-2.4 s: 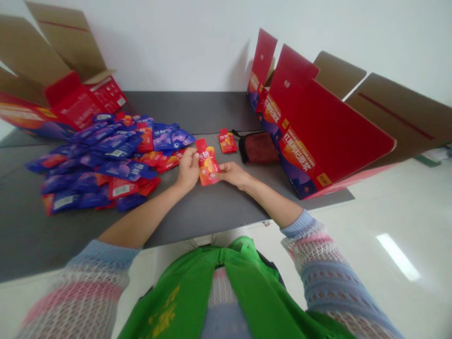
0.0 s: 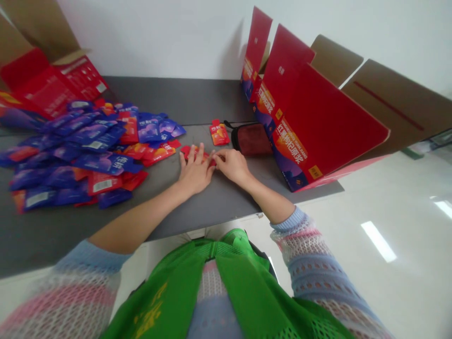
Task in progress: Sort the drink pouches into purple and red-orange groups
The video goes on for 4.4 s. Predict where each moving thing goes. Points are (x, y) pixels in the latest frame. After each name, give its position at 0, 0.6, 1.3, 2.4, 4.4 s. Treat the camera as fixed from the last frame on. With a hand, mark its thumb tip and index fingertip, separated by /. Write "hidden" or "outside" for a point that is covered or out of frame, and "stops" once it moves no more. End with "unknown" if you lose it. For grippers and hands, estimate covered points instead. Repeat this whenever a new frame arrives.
red-orange drink pouch: (201, 157) (210, 158) hidden (206, 133) (211, 134)
red-orange drink pouch: (160, 153) (160, 153) (160, 153) (139, 150) (183, 153)
left hand: (213, 164)/(212, 150) (216, 171)/(197, 137) (194, 148)/(171, 125) (173, 150)/(171, 149) (180, 145)/(182, 145)

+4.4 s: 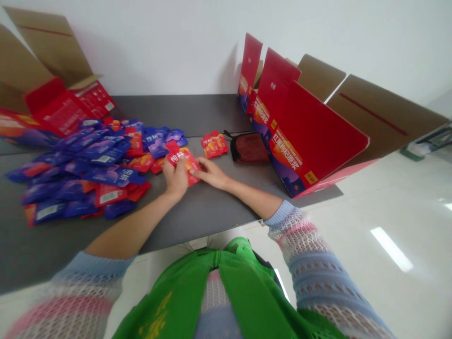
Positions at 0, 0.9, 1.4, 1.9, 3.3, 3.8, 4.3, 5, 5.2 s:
red-orange drink pouch: (184, 164) (202, 146) (189, 147) (195, 151) (209, 171) (207, 189) (195, 182) (193, 163) (193, 163)
left hand: (181, 157)/(182, 157) (206, 168)/(206, 167) (200, 163)/(199, 168) (201, 165)/(200, 168) (201, 169)/(195, 183) (205, 175)/(200, 181) (196, 166)/(193, 170) (184, 158)/(184, 162) (184, 158)/(183, 163)
right hand: (189, 171)/(190, 165) (201, 155)/(202, 152) (200, 161)/(203, 167) (199, 167)/(207, 176) (211, 155)/(211, 164) (205, 173)/(215, 177) (198, 165)/(207, 178) (199, 173)/(200, 153) (197, 177)/(195, 153)

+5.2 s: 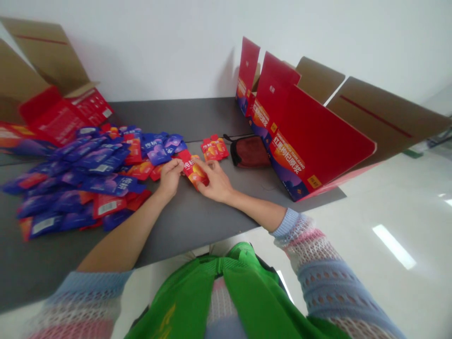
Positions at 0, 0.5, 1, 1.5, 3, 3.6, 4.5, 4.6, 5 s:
red-orange drink pouch: (194, 169) (193, 171) (205, 154) stops
red-orange drink pouch: (157, 172) (157, 172) (157, 172) (146, 175) (197, 177) (205, 169) (206, 161) (205, 159) (206, 157)
left hand: (184, 164)/(183, 170) (187, 165)/(190, 163) (178, 160)/(186, 161) (187, 169)/(188, 173) (195, 178)/(188, 170) (199, 177)/(195, 171) (203, 174)/(198, 167) (205, 176)/(197, 169) (207, 176)/(201, 173)
right hand: (198, 183)/(195, 159) (203, 167)/(198, 157) (222, 144)/(224, 138) (224, 145)/(232, 142) (211, 162)/(210, 150) (192, 177)/(202, 169) (203, 176)/(206, 176) (204, 174)/(208, 178) (202, 172)/(211, 174)

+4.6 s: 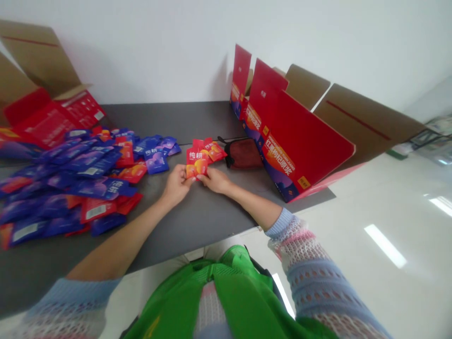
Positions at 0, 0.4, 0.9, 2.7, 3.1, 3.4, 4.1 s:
red-orange drink pouch: (197, 161) (197, 159) (197, 161) (194, 185) (198, 185) (198, 193) (195, 177)
left hand: (199, 179)/(191, 171) (201, 179)/(195, 175) (199, 179)/(195, 178) (192, 173)/(190, 179) (196, 175)/(192, 182) (198, 177)/(193, 185) (183, 164)/(185, 168)

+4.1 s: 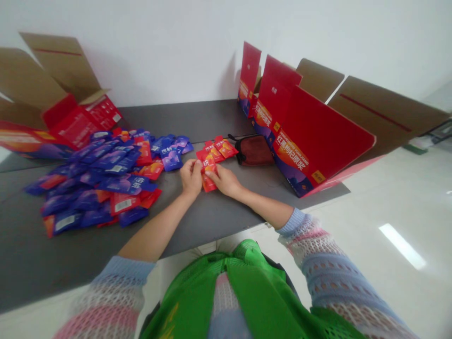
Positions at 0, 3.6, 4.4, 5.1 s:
red-orange drink pouch: (226, 148) (224, 121) (229, 120) (229, 121)
left hand: (197, 162)/(198, 165) (212, 166)/(214, 165) (212, 164)/(212, 163) (212, 163)/(213, 161)
right hand: (207, 171)/(210, 172) (219, 115)/(232, 115) (206, 123)/(217, 117) (204, 117)/(213, 112)

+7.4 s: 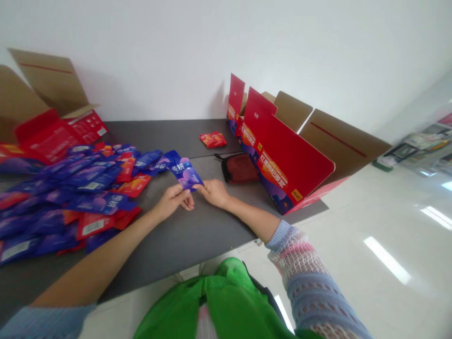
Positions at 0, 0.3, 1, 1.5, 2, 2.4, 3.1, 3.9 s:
purple drink pouch: (186, 173) (191, 168) (190, 172) (201, 188) (200, 203) (198, 201) (190, 196) (195, 198)
left hand: (193, 190)/(192, 190) (195, 183)/(195, 191) (193, 188)/(194, 193) (196, 203)/(188, 210) (189, 189)/(187, 195) (186, 186)/(187, 188) (168, 186)/(167, 185) (194, 188)/(187, 177)
right hand: (190, 187)/(196, 193) (193, 182)/(200, 189) (192, 184)/(201, 195) (198, 177)/(200, 186) (192, 187)/(203, 198) (190, 186)/(201, 196) (198, 187)/(199, 176) (206, 181)/(201, 175)

